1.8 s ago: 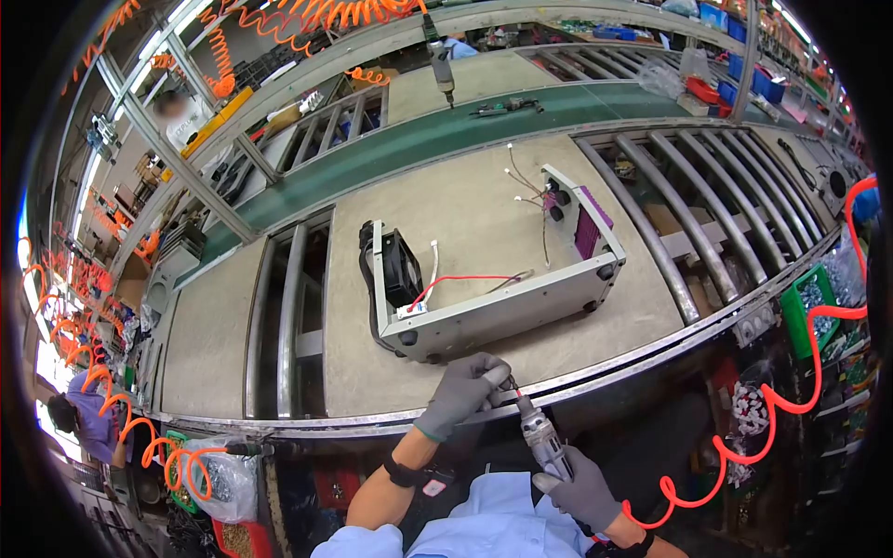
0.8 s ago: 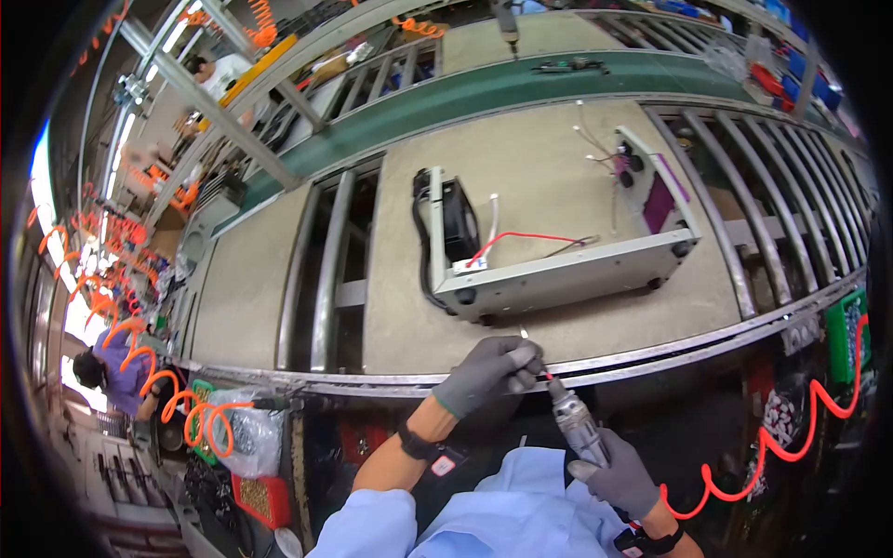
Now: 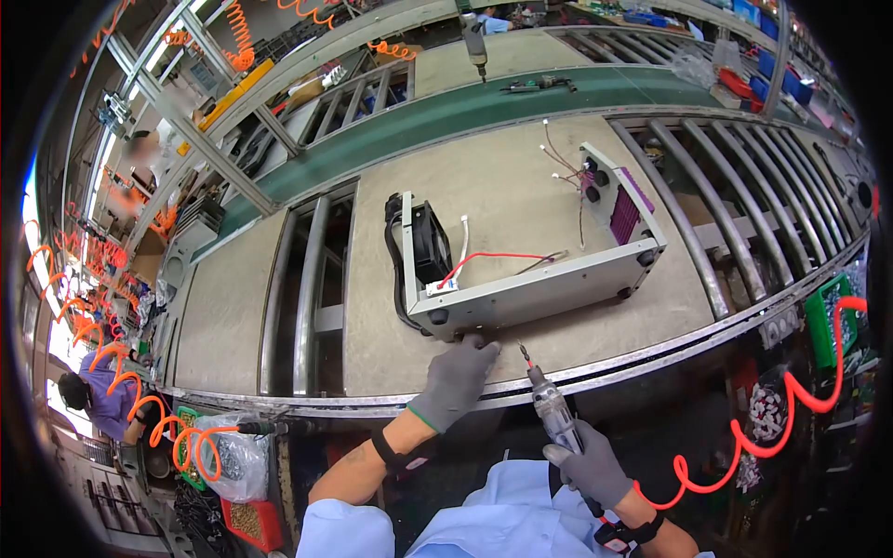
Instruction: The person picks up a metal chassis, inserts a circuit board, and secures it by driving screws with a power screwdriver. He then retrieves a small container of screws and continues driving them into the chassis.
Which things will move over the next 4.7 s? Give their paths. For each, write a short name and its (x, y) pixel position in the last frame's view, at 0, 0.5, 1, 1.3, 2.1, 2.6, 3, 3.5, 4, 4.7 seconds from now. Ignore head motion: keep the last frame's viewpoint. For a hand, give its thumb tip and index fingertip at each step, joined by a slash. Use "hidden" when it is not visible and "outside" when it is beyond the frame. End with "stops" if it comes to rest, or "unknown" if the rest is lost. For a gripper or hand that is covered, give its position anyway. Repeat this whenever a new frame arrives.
silver power screwdriver with red hose: (555, 416) (535, 401) (535, 400) (533, 399) (530, 397) (526, 395) (522, 399) (519, 398) (654, 453) (781, 341)
left hand: (490, 362)/(493, 350) (484, 363)/(484, 351) (480, 368)/(481, 362) (485, 312)/(491, 305) (477, 304)/(490, 300) (506, 297)/(497, 296) (496, 302)/(492, 299) (500, 298)/(496, 296) (526, 305)/(514, 285) (516, 350)/(499, 338)
right hand: (547, 451)/(556, 442) (526, 431)/(533, 428) (526, 431)/(533, 428) (521, 428)/(529, 427) (522, 426)/(524, 421) (517, 428)/(520, 424) (512, 427)/(516, 423) (510, 428)/(514, 421) (659, 485)/(670, 454) (775, 353)/(786, 337)

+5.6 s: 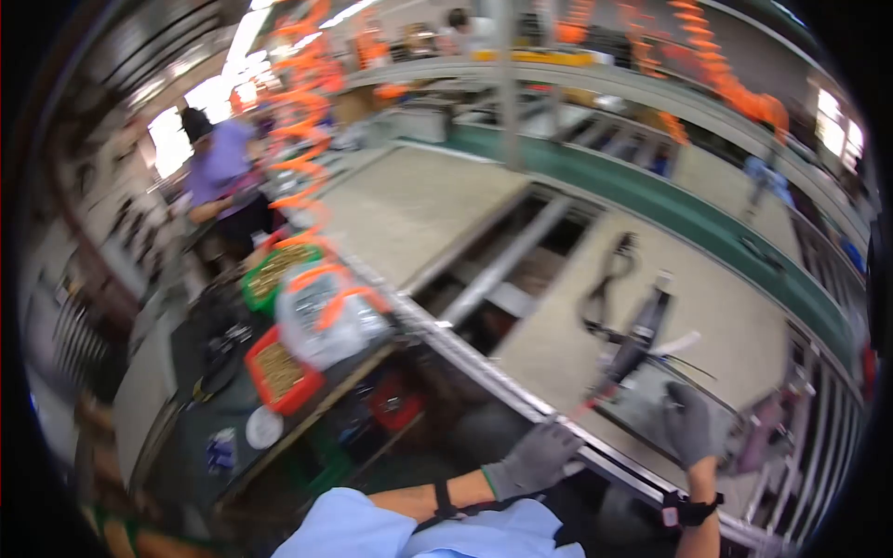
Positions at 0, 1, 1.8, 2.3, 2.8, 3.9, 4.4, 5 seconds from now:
grey metal chassis with fan: (670, 412) (687, 416) (701, 413) (700, 401) (682, 405) (667, 405) stops
circuit board with blue capacitors: (222, 451) (216, 444) (688, 471) (715, 434) (709, 410) (694, 398) (680, 396) (675, 388)
left hand: (580, 466)/(577, 446) (217, 433)/(195, 427) (662, 494)/(665, 434) (692, 434)/(691, 395) (693, 412)/(687, 373) (693, 398)/(689, 376) (686, 392)/(683, 371) (672, 433)/(676, 394)
right hand: (670, 400)/(673, 388) (696, 413)/(700, 399) (679, 485)/(676, 483) (720, 442)/(713, 441) (688, 461)/(697, 452) (698, 433)/(705, 409) (694, 434)/(698, 403) (689, 446)/(697, 419)

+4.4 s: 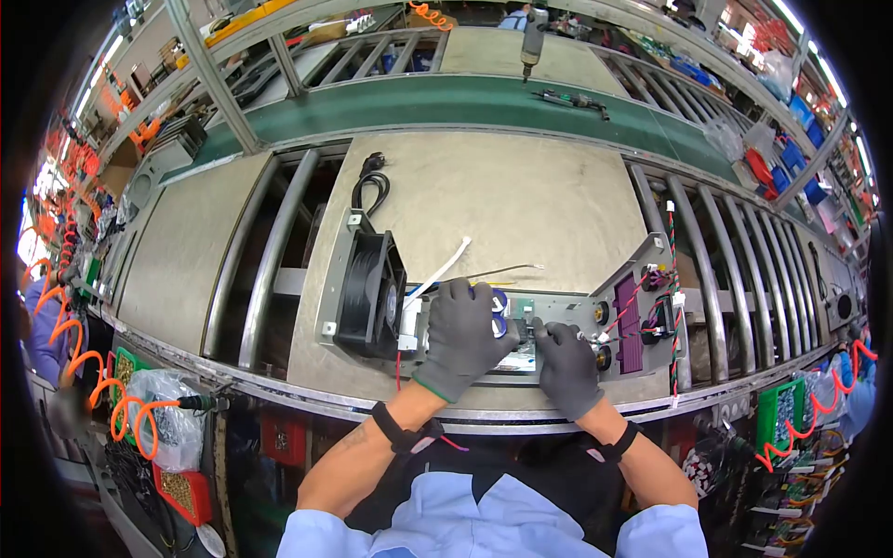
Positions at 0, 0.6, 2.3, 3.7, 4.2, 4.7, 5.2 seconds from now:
green and silver power screwdriver with orange hose: (532, 43) (532, 43) (531, 36) (640, 345) (613, 395) (627, 399) (594, 397)
small white round container of screws: (209, 540) (209, 540) (209, 540) (341, 511) (513, 424) stops
left hand: (506, 320)/(487, 300) (505, 386)/(479, 345) (447, 433)/(442, 415) (369, 521)/(314, 500) (525, 444)/(506, 399) (525, 445)/(516, 411) (527, 443)/(511, 407)
right hand: (551, 353)/(534, 320) (544, 379)/(536, 347) (546, 13)/(542, 25) (588, 372)/(645, 323) (573, 391)/(591, 377) (576, 397)/(596, 382) (538, 399)/(552, 380)

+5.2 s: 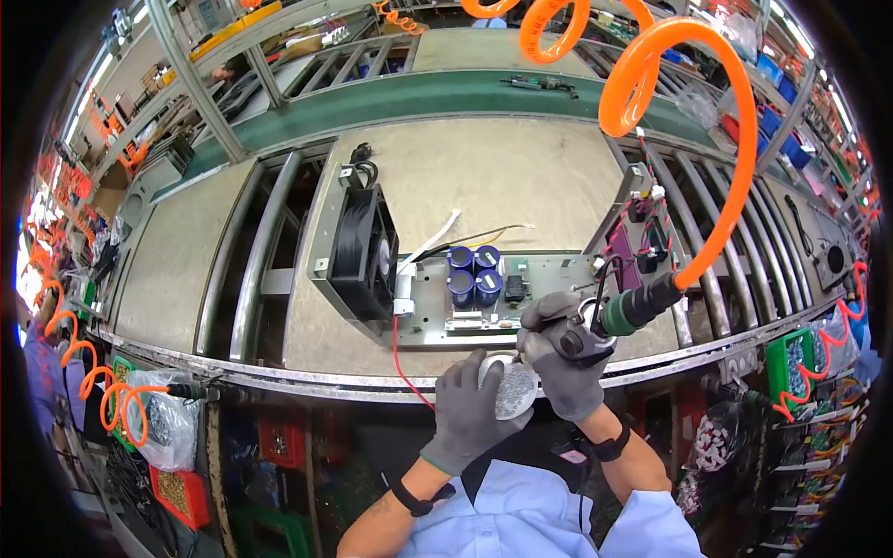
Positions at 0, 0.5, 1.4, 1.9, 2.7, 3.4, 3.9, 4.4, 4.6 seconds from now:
green and silver power screwdriver with orange hose: (583, 335) (554, 334) (590, 266) (582, 321) (542, 316) (450, 266) (537, 320) (524, 317) (555, 297)
right hand: (522, 340)/(534, 314) (507, 338)/(514, 320) (537, 277)/(548, 253) (517, 326)/(533, 286) (483, 323)/(490, 297) (405, 281)/(409, 264) (472, 329)/(481, 301) (476, 328)/(480, 310) (493, 306)/(506, 274)

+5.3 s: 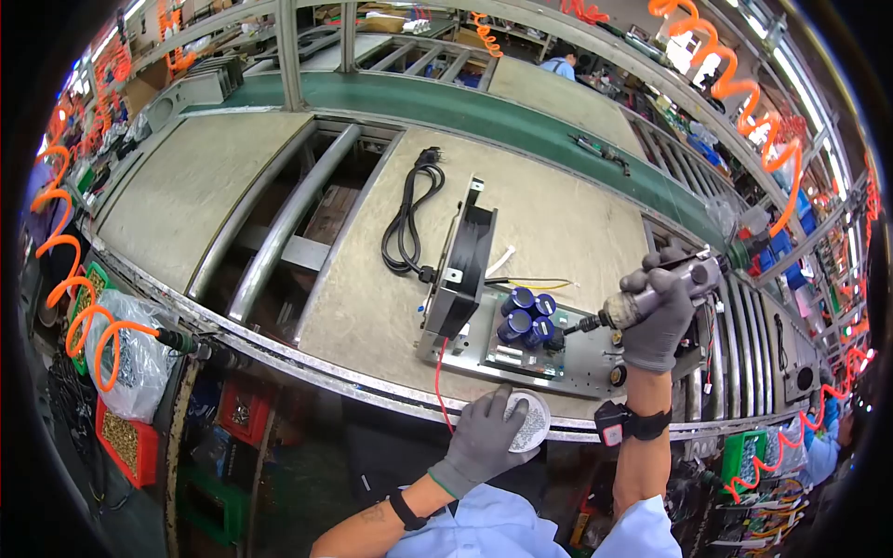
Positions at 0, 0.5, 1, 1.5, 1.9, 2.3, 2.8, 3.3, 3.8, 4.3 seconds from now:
green and silver power screwdriver with orange hose: (659, 293) (641, 304) (640, 315) (618, 383) (596, 382) (611, 367) (636, 265) (630, 259) (629, 380) (595, 368)
right hand: (656, 275)/(664, 254) (669, 260)/(658, 244) (661, 276)/(656, 254) (563, 383)/(591, 354) (546, 381)/(563, 359) (561, 363)/(581, 339) (609, 258)/(624, 245) (602, 256)/(615, 244) (574, 373)/(596, 351) (547, 370)/(560, 349)

